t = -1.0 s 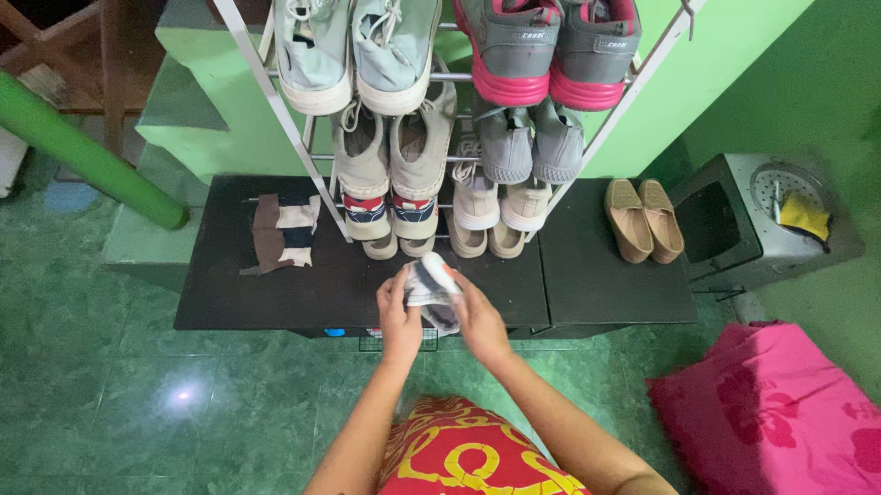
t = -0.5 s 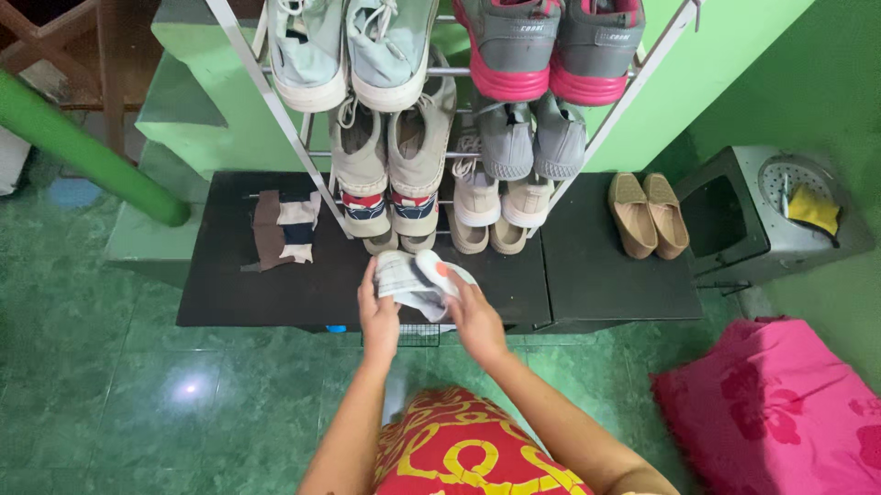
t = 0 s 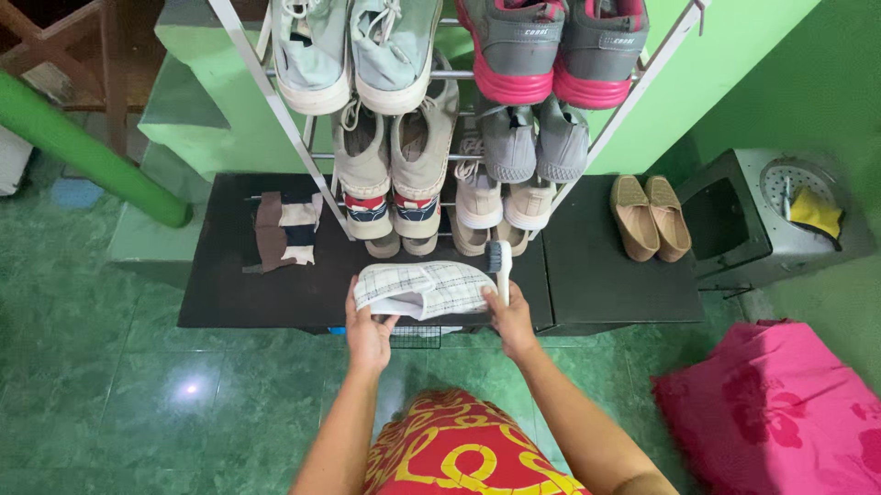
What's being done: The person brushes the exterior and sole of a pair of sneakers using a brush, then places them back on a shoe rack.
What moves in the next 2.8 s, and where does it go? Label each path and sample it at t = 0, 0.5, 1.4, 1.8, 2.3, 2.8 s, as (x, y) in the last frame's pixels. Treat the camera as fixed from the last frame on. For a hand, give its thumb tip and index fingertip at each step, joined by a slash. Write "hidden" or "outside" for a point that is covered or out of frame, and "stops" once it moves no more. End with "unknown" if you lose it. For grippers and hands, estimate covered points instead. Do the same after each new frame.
white plaid slipper: (424, 290) (444, 306) (417, 317) (411, 324) (421, 326) (429, 327)
white shoe brush with orange mark: (501, 268) (490, 256) (481, 282) (463, 293) (456, 293) (490, 286)
left hand: (365, 297)/(356, 278) (413, 329)/(418, 285) (405, 327)/(407, 302) (413, 342)/(408, 319) (403, 331)/(409, 307) (396, 324)/(406, 308)
right hand: (485, 289)/(492, 282) (483, 279)/(489, 268) (495, 300)/(502, 279) (479, 311)/(483, 287) (467, 320)/(465, 295) (493, 309)/(490, 288)

